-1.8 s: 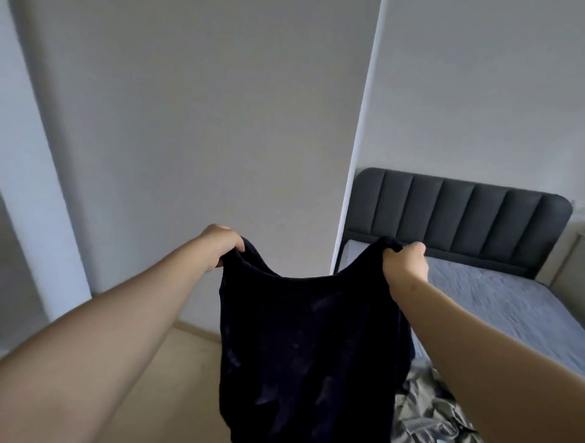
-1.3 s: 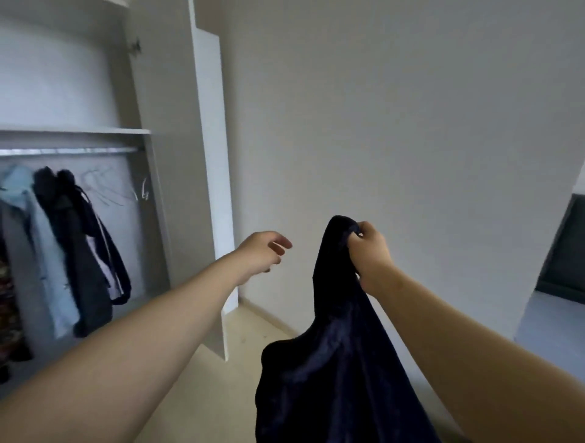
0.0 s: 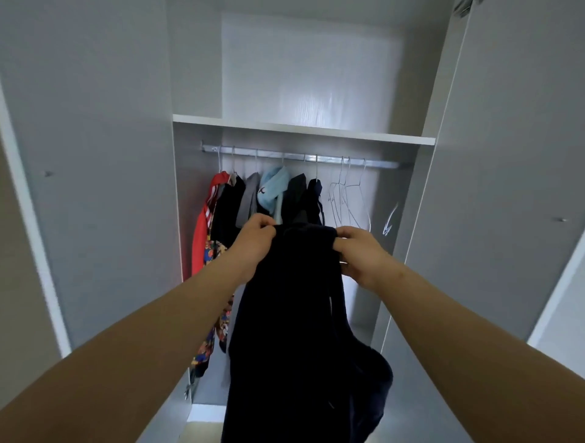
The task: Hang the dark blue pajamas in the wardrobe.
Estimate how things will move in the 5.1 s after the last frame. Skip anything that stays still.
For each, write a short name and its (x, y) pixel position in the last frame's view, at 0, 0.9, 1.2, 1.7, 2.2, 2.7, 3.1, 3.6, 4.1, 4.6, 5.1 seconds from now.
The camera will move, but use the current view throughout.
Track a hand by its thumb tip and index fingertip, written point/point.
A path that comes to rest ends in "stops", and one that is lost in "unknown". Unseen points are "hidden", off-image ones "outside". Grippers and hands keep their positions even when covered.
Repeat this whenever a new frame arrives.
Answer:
dark blue pajama top: (292, 343) (312, 253) (319, 245) (316, 247) (311, 257) (287, 296) (284, 350) (324, 376) (323, 360) (288, 335) (301, 330)
white wire hanger: (336, 201) (336, 201) (336, 201) (336, 201) (332, 201) (335, 258) (325, 326) (375, 330) (371, 353) (368, 348) (362, 349)
left hand: (271, 232)/(279, 228) (314, 209)/(312, 208) (308, 203)/(311, 202) (309, 201)/(308, 200) (305, 209)/(306, 206) (296, 246)/(301, 241) (311, 295)/(323, 283) (348, 309)/(360, 306) (320, 273)/(318, 275) (312, 255)/(309, 254) (342, 279)/(350, 277)
right hand: (323, 243)/(320, 239) (317, 211)/(319, 205) (337, 204)/(333, 201) (341, 208)/(342, 203) (333, 209)/(335, 215) (326, 277)/(331, 282) (324, 361)/(327, 369) (361, 338)/(364, 345) (392, 323)/(379, 333) (391, 331)/(396, 337) (366, 318)/(372, 323)

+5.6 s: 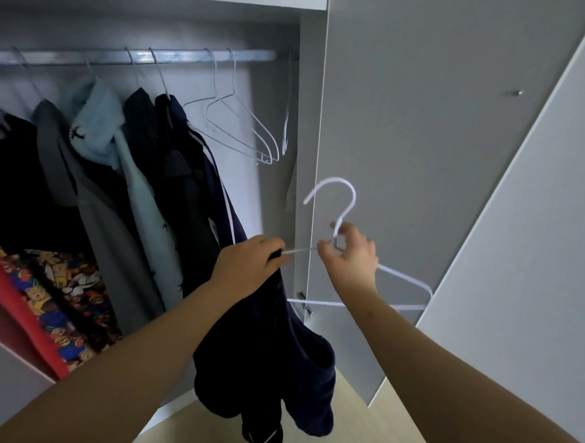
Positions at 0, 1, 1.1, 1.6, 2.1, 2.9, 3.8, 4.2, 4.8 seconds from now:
dark blue pajama top: (261, 352) (227, 349) (227, 351) (244, 345) (220, 339) (227, 345) (259, 336) (281, 337) (270, 342)
white wire hanger: (334, 269) (258, 256) (249, 260) (252, 266) (204, 233) (220, 264) (275, 239) (295, 243) (290, 240)
left hand: (288, 250)/(279, 251) (211, 245)/(208, 249) (200, 253)/(203, 252) (216, 259)/(217, 259) (187, 215)/(186, 232) (220, 245)/(215, 257) (266, 264)/(266, 247) (247, 253)/(236, 258) (246, 245)/(239, 247)
right hand: (322, 242)/(324, 234) (330, 322)/(326, 315) (325, 320)/(334, 311) (332, 290)/(329, 288) (337, 282)/(338, 247) (291, 272)/(281, 246) (289, 251)/(293, 248) (310, 253)/(313, 252) (315, 259)/(324, 261)

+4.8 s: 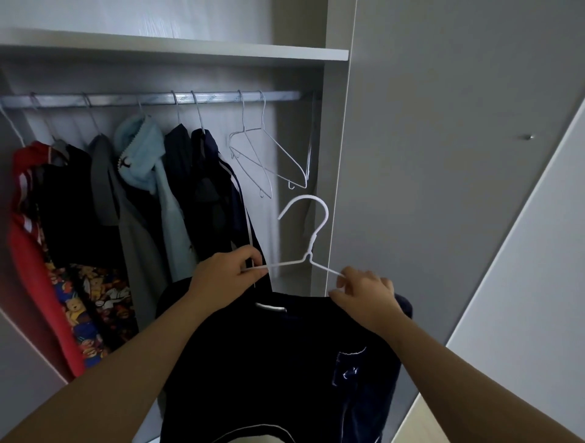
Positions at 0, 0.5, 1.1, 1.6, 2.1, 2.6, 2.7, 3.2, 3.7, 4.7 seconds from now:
dark blue pajama top: (283, 365) (318, 369) (374, 309) (288, 237) (245, 179) (230, 166) (230, 166) (239, 186) (237, 208) (306, 293)
white wire hanger: (306, 265) (334, 269) (339, 228) (275, 183) (234, 130) (218, 112) (216, 111) (221, 127) (223, 132) hidden
left hand: (265, 268)/(259, 270) (273, 271)/(275, 263) (266, 240)/(267, 239) (243, 173)/(243, 171) (217, 161)/(215, 156) (221, 157)/(219, 154) (221, 158)/(220, 153) (219, 161)/(218, 155) (228, 178)/(223, 168) outside
right hand: (330, 285)/(338, 287) (344, 282)/(366, 299) (346, 255)/(348, 257) (288, 213)/(285, 212) (250, 152)/(245, 150) (227, 134)/(225, 130) (226, 130)/(223, 128) (236, 141)/(232, 143) (244, 165)/(245, 175) outside

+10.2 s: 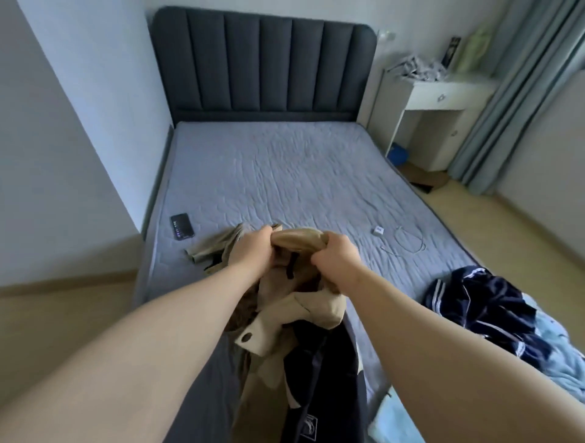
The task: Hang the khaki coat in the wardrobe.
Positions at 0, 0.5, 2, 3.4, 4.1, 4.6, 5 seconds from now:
khaki coat with black panels: (302, 320) (265, 215) hidden hidden hidden hidden hidden
left hand: (268, 238)/(269, 243) (188, 6)/(196, 25) unknown
right hand: (317, 257)/(310, 248) (310, 62)/(297, 42) unknown

